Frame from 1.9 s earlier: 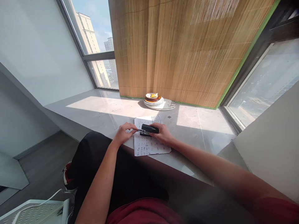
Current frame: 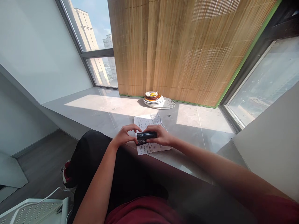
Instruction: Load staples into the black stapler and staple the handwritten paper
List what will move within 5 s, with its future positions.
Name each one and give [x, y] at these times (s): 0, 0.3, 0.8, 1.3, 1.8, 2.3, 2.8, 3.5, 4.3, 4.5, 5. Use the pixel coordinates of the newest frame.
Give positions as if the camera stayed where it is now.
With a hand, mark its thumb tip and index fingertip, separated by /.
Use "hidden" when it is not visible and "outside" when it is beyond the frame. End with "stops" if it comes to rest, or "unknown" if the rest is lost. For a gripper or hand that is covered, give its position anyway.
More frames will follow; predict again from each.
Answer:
black stapler: [147, 136] [145, 139] [146, 129] [148, 134] [122, 139] [122, 139] [122, 139] [122, 139] [155, 127] [174, 119] [171, 124]
handwritten paper: [151, 137] [151, 137] [151, 137] [151, 137] [156, 139] [135, 136] [141, 139] [150, 137] stops
left hand: [141, 142]/[141, 133] [142, 143]/[143, 136] [128, 121]/[133, 126] [130, 122]/[133, 127] [130, 121]/[133, 128] [119, 120]/[124, 126] [120, 120]/[124, 127] [140, 132]/[142, 128] [139, 133]/[141, 127] [138, 133]/[141, 128] [161, 132]/[164, 124]
right hand: [146, 142]/[143, 136] [143, 145]/[141, 139] [144, 133]/[144, 128] [147, 139]/[151, 134] [160, 121]/[164, 116] [135, 117]/[137, 112] [139, 126]/[137, 121] [155, 124]/[152, 120] [166, 126]/[162, 121] [183, 121]/[179, 116] [180, 125]/[175, 120]

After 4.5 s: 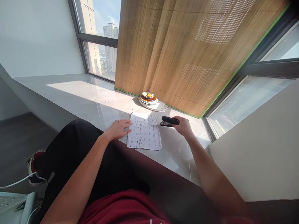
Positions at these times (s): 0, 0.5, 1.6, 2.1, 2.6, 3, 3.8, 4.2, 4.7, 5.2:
black stapler: [170, 121] [166, 125] [161, 125] [157, 124] [156, 124] [156, 124] [156, 124] [156, 124] [157, 125] [165, 123]
left hand: [130, 130]/[133, 125] [152, 132]/[156, 126] [152, 135]/[158, 129] stops
right hand: [173, 125]/[170, 120] [170, 128]/[167, 123] [164, 125]/[159, 120] [160, 124]/[154, 119] [160, 124]/[153, 119] [160, 124]/[153, 119] [160, 124]/[153, 119] [160, 125]/[152, 120] [159, 128]/[151, 122] [170, 125]/[165, 117]

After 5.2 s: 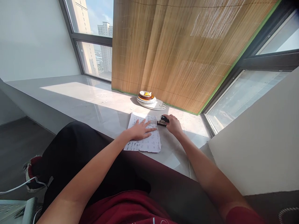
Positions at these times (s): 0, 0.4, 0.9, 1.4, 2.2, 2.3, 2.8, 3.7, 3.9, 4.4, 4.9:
black stapler: [164, 121] [160, 115] [145, 124] [147, 126] [146, 126] [146, 127] [145, 125] [145, 126] [147, 124] [149, 126] [149, 126]
left hand: [152, 135]/[157, 128] [150, 133]/[151, 127] [130, 124]/[136, 120] [130, 128]/[136, 123] [126, 127]/[134, 122] [126, 127]/[134, 122] [127, 123]/[132, 118] [126, 117]/[123, 113] [139, 129]/[137, 124] [143, 132]/[141, 130] [127, 121]/[127, 121]
right hand: [168, 123]/[164, 115] [161, 115]/[163, 110] [144, 126]/[141, 118] [158, 120]/[156, 128] [154, 122]/[159, 129] [154, 121]/[157, 128] [145, 129]/[143, 126] [141, 129]/[144, 122] [139, 139]/[137, 132] [142, 136]/[138, 136] [162, 120]/[160, 120]

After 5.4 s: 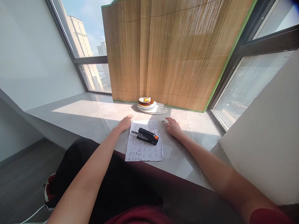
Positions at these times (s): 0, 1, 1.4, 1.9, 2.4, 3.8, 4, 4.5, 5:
left hand: [131, 120]/[135, 118] [125, 129]/[127, 126] [126, 130]/[129, 130] [129, 127]/[132, 129] [133, 130]/[135, 128] [134, 133]/[137, 133] [132, 130]/[136, 130] [134, 132]/[138, 130] [135, 133]/[138, 132]
right hand: [168, 125]/[164, 119] [144, 138]/[143, 131] stops

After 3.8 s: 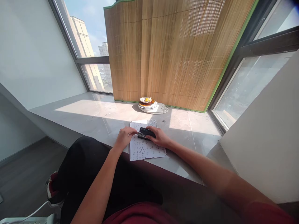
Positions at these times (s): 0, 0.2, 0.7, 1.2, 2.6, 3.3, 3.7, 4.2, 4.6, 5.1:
black stapler: [147, 133] [147, 133] [147, 133] [147, 133] [146, 143] [146, 136] [155, 127] [168, 127] [165, 128] [163, 128]
left hand: [135, 132]/[138, 133] [133, 129]/[137, 129] [135, 132]/[138, 129] [135, 132]/[139, 132] [140, 148]/[140, 140] [137, 137]/[140, 133] [134, 137]/[138, 136] [154, 141]/[157, 134] [151, 144]/[156, 135] [155, 146]/[160, 137]
right hand: [146, 136]/[145, 130] [146, 136]/[145, 130] [147, 136]/[145, 131] [147, 136]/[144, 131] [147, 145]/[140, 139] [145, 139]/[143, 134] [155, 129]/[153, 124] [167, 130]/[163, 124] [162, 130]/[157, 123] [159, 130]/[154, 124]

